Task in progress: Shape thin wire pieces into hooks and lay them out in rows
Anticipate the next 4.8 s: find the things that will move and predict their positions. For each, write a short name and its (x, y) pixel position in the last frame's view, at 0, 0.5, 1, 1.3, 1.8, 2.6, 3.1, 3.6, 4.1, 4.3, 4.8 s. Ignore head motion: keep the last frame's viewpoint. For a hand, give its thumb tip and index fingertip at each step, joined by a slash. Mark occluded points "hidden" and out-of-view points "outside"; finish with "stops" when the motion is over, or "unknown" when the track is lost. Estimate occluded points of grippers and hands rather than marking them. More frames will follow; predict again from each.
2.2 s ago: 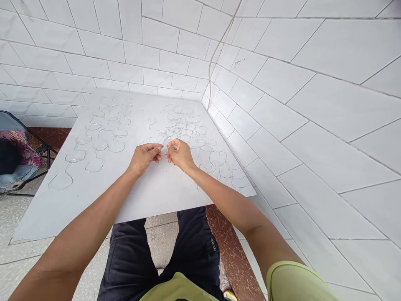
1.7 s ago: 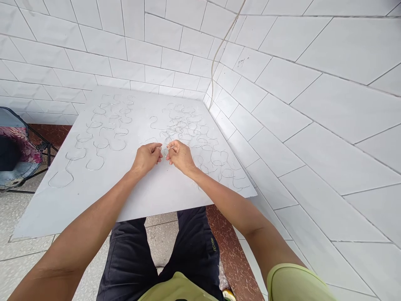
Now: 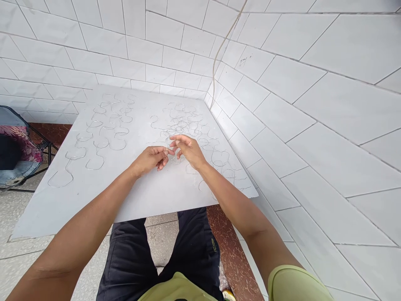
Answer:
left hand: (170, 153)/(174, 156) (173, 155)/(176, 164) (168, 147)/(171, 155) (169, 150)/(170, 157) (172, 154)/(172, 160) (170, 154)/(169, 159) stops
right hand: (175, 141)/(169, 140) (171, 149)/(167, 153) (176, 148)/(172, 156) (177, 147)/(174, 154) (175, 154)/(178, 162) (181, 150)/(180, 158) (175, 148)/(178, 155) (175, 146)/(177, 156) (175, 148)/(175, 154) (176, 147)/(177, 155) (176, 143)/(173, 150)

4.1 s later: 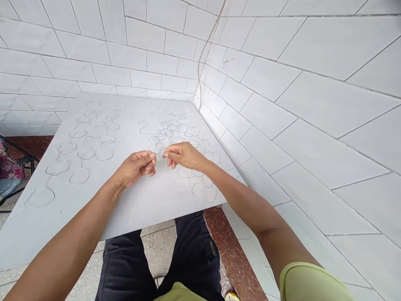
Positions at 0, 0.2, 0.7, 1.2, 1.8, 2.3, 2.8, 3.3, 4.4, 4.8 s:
thin wire hook: (160, 156) (160, 154) (158, 153) (155, 156) (147, 157) (149, 157) (148, 158) (149, 157) (152, 157) (148, 158)
left hand: (156, 154)/(153, 165) (157, 155)/(154, 166) (157, 155)/(156, 166) (151, 148)/(153, 157) (146, 147)/(145, 153) (144, 145)/(146, 155) (141, 143)/(145, 152) (142, 143)/(146, 150) (149, 146)/(153, 154) (146, 146)/(148, 154)
right hand: (163, 154)/(165, 160) (165, 153)/(166, 161) (164, 149)/(162, 156) (158, 152)/(161, 160) (150, 156)/(148, 163) (150, 155)/(148, 161) (154, 154)/(151, 161) (154, 152)/(150, 158) (156, 154)/(152, 162) (152, 157)/(147, 161)

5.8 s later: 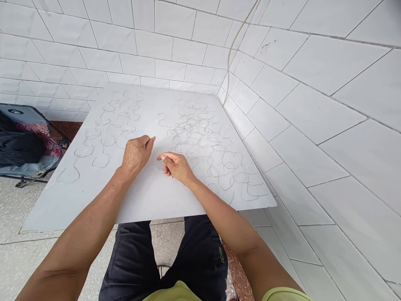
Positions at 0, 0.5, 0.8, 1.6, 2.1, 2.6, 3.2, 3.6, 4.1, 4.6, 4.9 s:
thin wire hook: (159, 164) (164, 151) (164, 151) (169, 149) (175, 143) (171, 139) (172, 145) (172, 144) (173, 146) (175, 150) (175, 153)
left hand: (156, 139)/(146, 151) (160, 139)/(163, 145) (163, 142)/(165, 147) (170, 143)/(170, 145) (166, 141)/(165, 146) (169, 143)/(169, 148) (173, 148)/(172, 155) (172, 148)/(172, 154) (171, 148)/(171, 154) (176, 155)/(175, 160) (177, 160)/(174, 165)
right hand: (163, 156)/(157, 161) (168, 148)/(163, 153) (166, 149)/(162, 155) (169, 147)/(165, 153) (186, 137)/(180, 141) (174, 129)/(170, 131) (175, 135)/(173, 144) (178, 131)/(173, 138) (177, 135)/(175, 142) (178, 140)/(177, 147) (176, 146)/(177, 152)

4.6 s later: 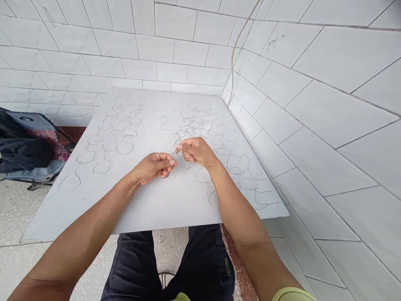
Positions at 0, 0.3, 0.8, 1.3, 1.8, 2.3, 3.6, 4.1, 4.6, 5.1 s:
thin wire hook: (175, 156) (175, 160) (175, 155) (176, 160) (177, 150) (174, 148) (168, 153) (159, 158) (159, 157) (161, 160)
left hand: (177, 162)/(175, 166) (178, 167)/(174, 172) (173, 155)/(176, 162) (179, 171)/(178, 171) (176, 159)/(174, 162) (169, 154)/(169, 152) (163, 149)/(163, 153) (152, 138)/(150, 145) (152, 140)/(149, 146) (154, 143)/(152, 150)
right hand: (178, 146)/(178, 153) (177, 152)/(178, 158) (179, 150)/(180, 156) (180, 152)/(180, 157) (181, 142)/(177, 143) (185, 142)/(179, 146) (172, 148)/(171, 154) (165, 157)/(169, 165) (166, 152)/(172, 162) (166, 156)/(175, 164)

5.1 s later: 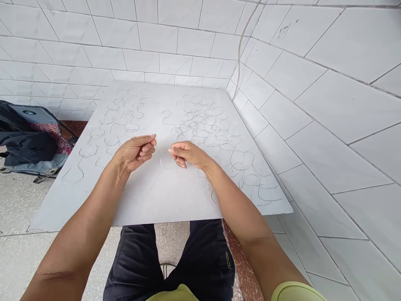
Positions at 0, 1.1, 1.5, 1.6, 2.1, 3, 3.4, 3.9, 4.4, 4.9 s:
thin wire hook: (163, 154) (163, 144) (172, 145) (170, 144) (167, 142) (163, 150) (165, 147) (172, 147) (172, 145) (160, 149)
left hand: (156, 136)/(154, 143) (159, 131)/(166, 142) (166, 142)/(168, 146) (164, 139)/(168, 144) (159, 133)/(164, 141) (156, 134)/(157, 138) (155, 130)/(161, 138) (168, 146)/(171, 146) (168, 144)/(170, 146) (155, 132)/(161, 139)
right hand: (168, 150)/(177, 158) (171, 142)/(175, 152) (177, 135)/(180, 146) (176, 136)/(179, 147) (172, 140)/(178, 151) (167, 149)/(180, 155) (170, 143)/(181, 152) (174, 142)/(174, 148) (174, 140)/(173, 146) (167, 146)/(165, 151)

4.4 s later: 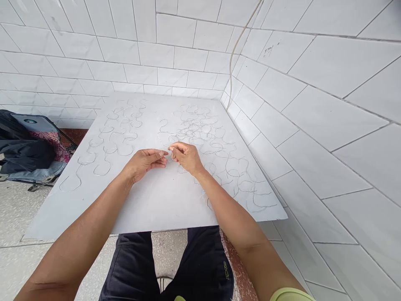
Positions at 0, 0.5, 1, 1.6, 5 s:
thin wire hook: (169, 153) (158, 157) (157, 160) (162, 154) (118, 169)
left hand: (164, 153)/(167, 154) (153, 141)/(158, 147) (156, 141)/(161, 147) (155, 141)/(160, 148) (169, 164)/(169, 166)
right hand: (171, 148)/(170, 154) (164, 154)/(163, 159) (162, 154)/(162, 161) (170, 145)/(167, 151) outside

